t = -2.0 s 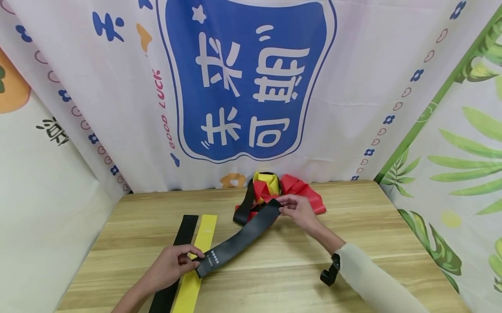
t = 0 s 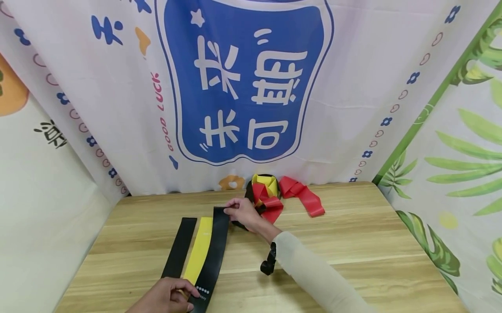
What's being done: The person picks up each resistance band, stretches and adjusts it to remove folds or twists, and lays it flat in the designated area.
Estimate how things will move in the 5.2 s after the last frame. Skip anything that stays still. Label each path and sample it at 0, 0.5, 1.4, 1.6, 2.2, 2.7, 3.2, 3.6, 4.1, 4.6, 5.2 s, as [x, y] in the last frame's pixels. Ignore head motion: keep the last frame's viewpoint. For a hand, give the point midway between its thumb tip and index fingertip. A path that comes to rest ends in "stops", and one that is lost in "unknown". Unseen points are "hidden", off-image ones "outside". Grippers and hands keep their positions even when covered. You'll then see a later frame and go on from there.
black resistance band: [249, 193] [249, 193] [249, 193] [249, 193] [249, 193] [249, 193] [249, 193] [249, 193] [249, 193] [248, 208] [251, 205]
left hand: [188, 303] [192, 305] [194, 312] [194, 312] outside outside [201, 284] [209, 252] [221, 225] [236, 212] [245, 213]
right hand: [217, 209] [223, 211] [221, 215] [221, 215] [221, 217] [220, 216] [228, 208] [240, 205] [248, 209] [248, 214] [252, 219]

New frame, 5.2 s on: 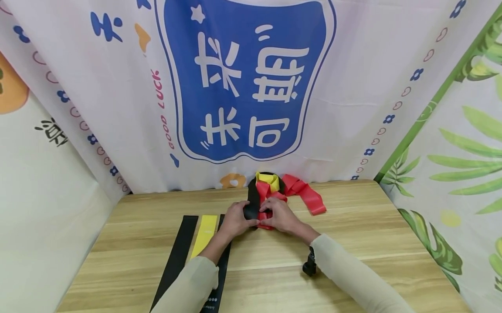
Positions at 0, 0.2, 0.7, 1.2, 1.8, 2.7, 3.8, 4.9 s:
right hand: [253, 217] [254, 217] [256, 216] [264, 214] [283, 210] [295, 210] [258, 215] [270, 214]

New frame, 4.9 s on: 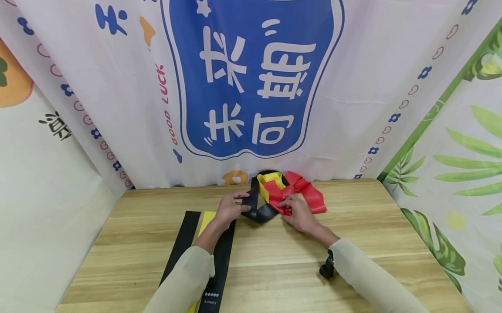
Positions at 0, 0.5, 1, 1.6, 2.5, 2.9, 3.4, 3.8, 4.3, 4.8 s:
red resistance band: [277, 197] [277, 198] [277, 202] [278, 210] [284, 209] [286, 207] stops
black resistance band: [256, 210] [257, 211] [258, 214] [258, 220] stops
left hand: [244, 202] [245, 207] [252, 197] [262, 191] [262, 195] [258, 191] [253, 187] [248, 185] [243, 184] [238, 187]
right hand: [273, 211] [277, 210] [278, 215] [278, 225] [288, 220] [293, 223] [300, 229] [308, 227] [317, 223] [319, 217]

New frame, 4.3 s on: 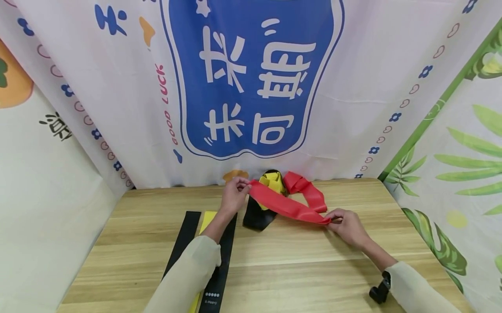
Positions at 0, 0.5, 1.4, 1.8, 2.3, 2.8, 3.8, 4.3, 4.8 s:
red resistance band: [286, 207] [285, 204] [279, 211] [275, 216] [275, 214] [268, 213] [262, 217] [261, 217] [259, 225]
left hand: [244, 184] [238, 187] [231, 195] [228, 199] [223, 206] [217, 213] [214, 224] [211, 226] [216, 244]
right hand: [317, 223] [320, 217] [314, 214] [310, 216] [310, 214] [305, 210] [301, 204] [298, 201] [292, 196]

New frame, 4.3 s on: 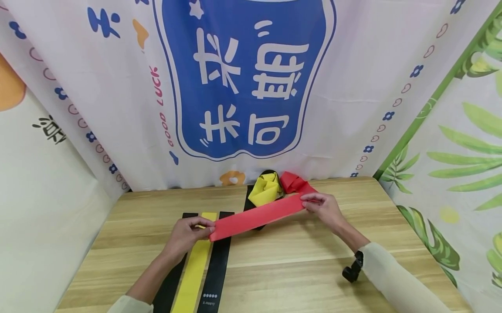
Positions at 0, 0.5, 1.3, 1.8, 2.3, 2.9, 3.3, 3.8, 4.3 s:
red resistance band: [257, 217] [256, 225] [243, 237] [233, 243] [228, 248] [227, 255] [235, 256] [239, 257] [241, 259]
left hand: [208, 227] [213, 245] [211, 276] [208, 288] [205, 294] [207, 298] [213, 300] [222, 306] [228, 312]
right hand: [295, 201] [289, 196] [257, 193] [242, 197] [232, 202] [231, 210] [239, 210] stops

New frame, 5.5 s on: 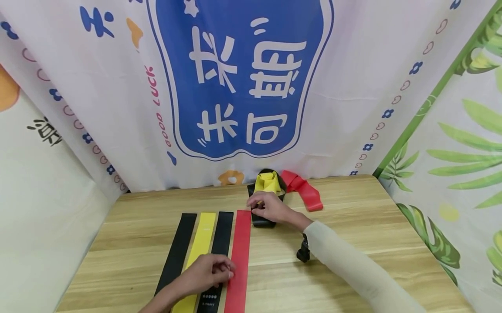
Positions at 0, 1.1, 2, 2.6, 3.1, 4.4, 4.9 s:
black resistance band: [263, 220] [263, 220] [263, 220] [262, 214] [262, 213] [270, 200] [277, 193]
left hand: [228, 273] [233, 196] [240, 184] [245, 186] [247, 186] [236, 177] [234, 174]
right hand: [243, 208] [277, 188] [275, 201] [271, 205] [271, 208] [296, 194] [303, 191]

